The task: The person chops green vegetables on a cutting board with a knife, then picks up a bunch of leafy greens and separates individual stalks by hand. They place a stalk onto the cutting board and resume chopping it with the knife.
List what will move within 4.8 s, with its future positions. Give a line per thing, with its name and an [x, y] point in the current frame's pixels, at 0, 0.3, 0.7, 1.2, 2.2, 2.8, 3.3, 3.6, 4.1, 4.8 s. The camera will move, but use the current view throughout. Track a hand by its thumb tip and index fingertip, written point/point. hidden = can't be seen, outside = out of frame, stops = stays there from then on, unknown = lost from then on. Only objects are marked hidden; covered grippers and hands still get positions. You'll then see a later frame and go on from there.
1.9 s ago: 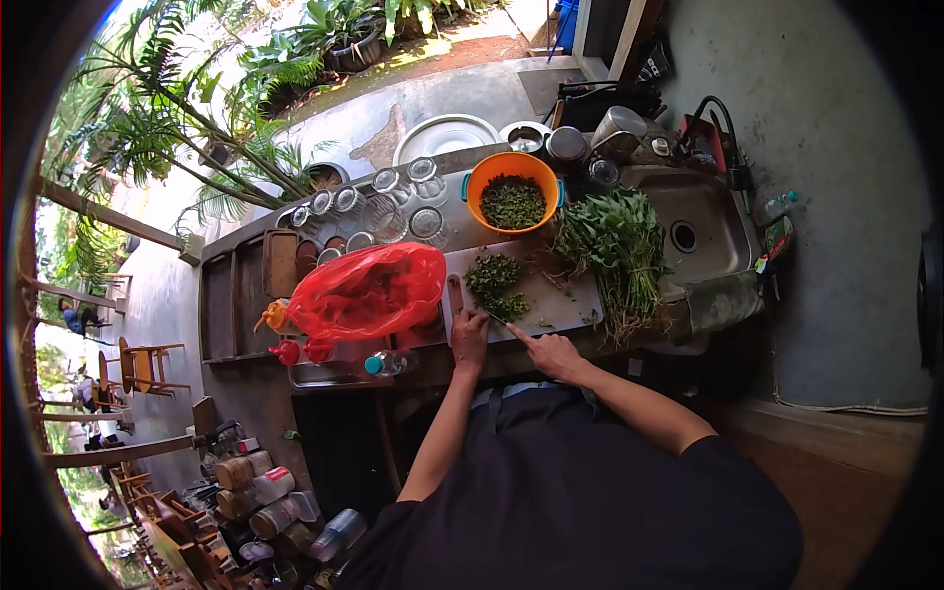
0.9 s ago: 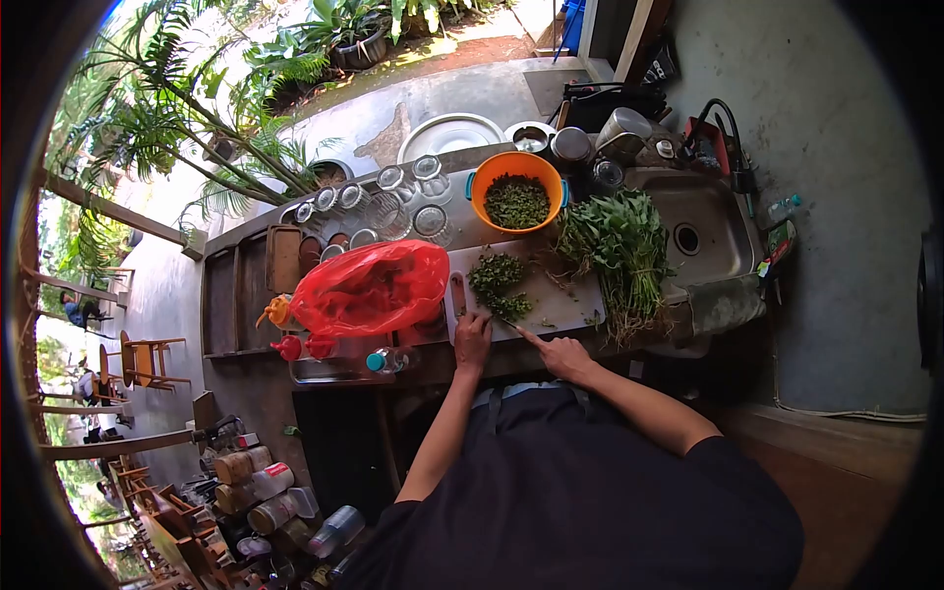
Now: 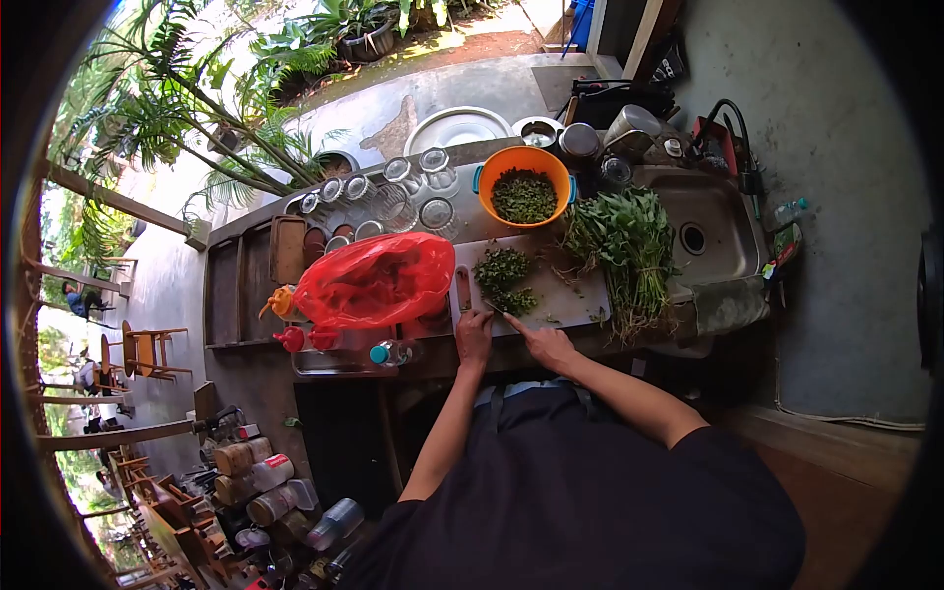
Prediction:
kitchen knife: [503, 314] [516, 323] [514, 323] [508, 318] [512, 325] [513, 323] [553, 321] [532, 299] [536, 293] [551, 292]
pile of chopped greens: [516, 301] [516, 301] [516, 301] [516, 301] [516, 301] [516, 301] [516, 301] [510, 294] [506, 281] [505, 274]
right hand: [531, 336]/[509, 308] [542, 343]/[519, 316] [539, 345]/[518, 316] [533, 344]/[512, 314] [535, 349]/[514, 319] [540, 345]/[519, 315] [561, 322]/[559, 313] [547, 300]/[542, 290] [549, 295]/[547, 285] [555, 297]/[555, 288]

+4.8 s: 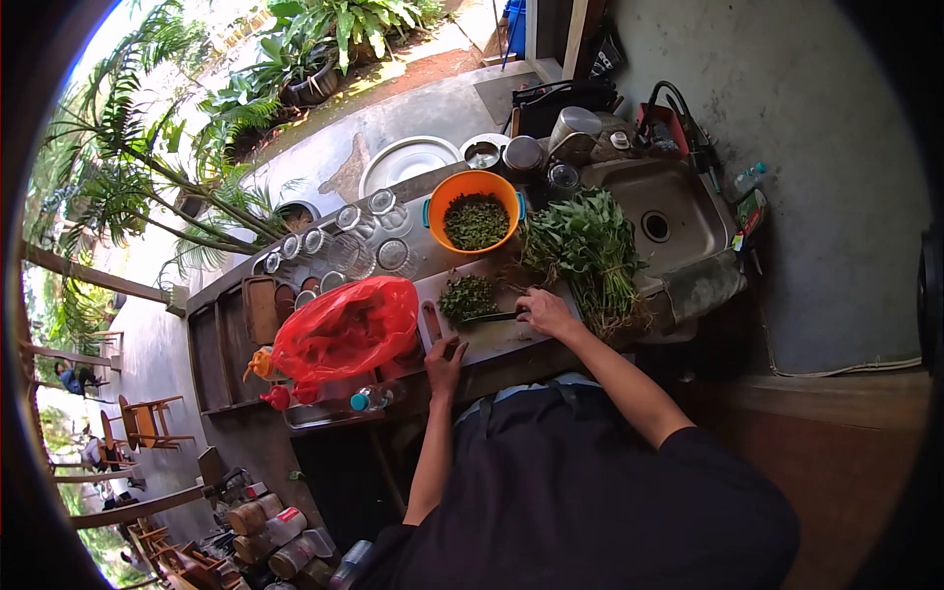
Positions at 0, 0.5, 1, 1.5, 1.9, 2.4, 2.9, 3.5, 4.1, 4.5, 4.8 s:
leafy stalk with roots: hidden hidden [584, 285] [580, 288] [565, 290] [565, 291] [547, 303] [529, 310] [537, 307] [509, 303] [489, 305]
left hand: [465, 342]/[457, 335] [463, 338]/[457, 332] [466, 334]/[459, 330] [530, 313]/[526, 308] [565, 302]/[563, 302] [561, 290]/[566, 291] [541, 318]/[544, 320] [515, 334]/[520, 335] [531, 339]/[531, 335] [516, 328]/[515, 321] [500, 327]/[497, 320]
right hand: [521, 315]/[520, 306] [516, 303]/[527, 298] [577, 296]/[584, 293] [582, 287]/[582, 293] [575, 313]/[575, 310] [597, 299]/[599, 293] [575, 275]/[580, 259] [574, 273]/[575, 259] [539, 284]/[540, 295] [526, 297]/[522, 302] [511, 290]/[509, 294]

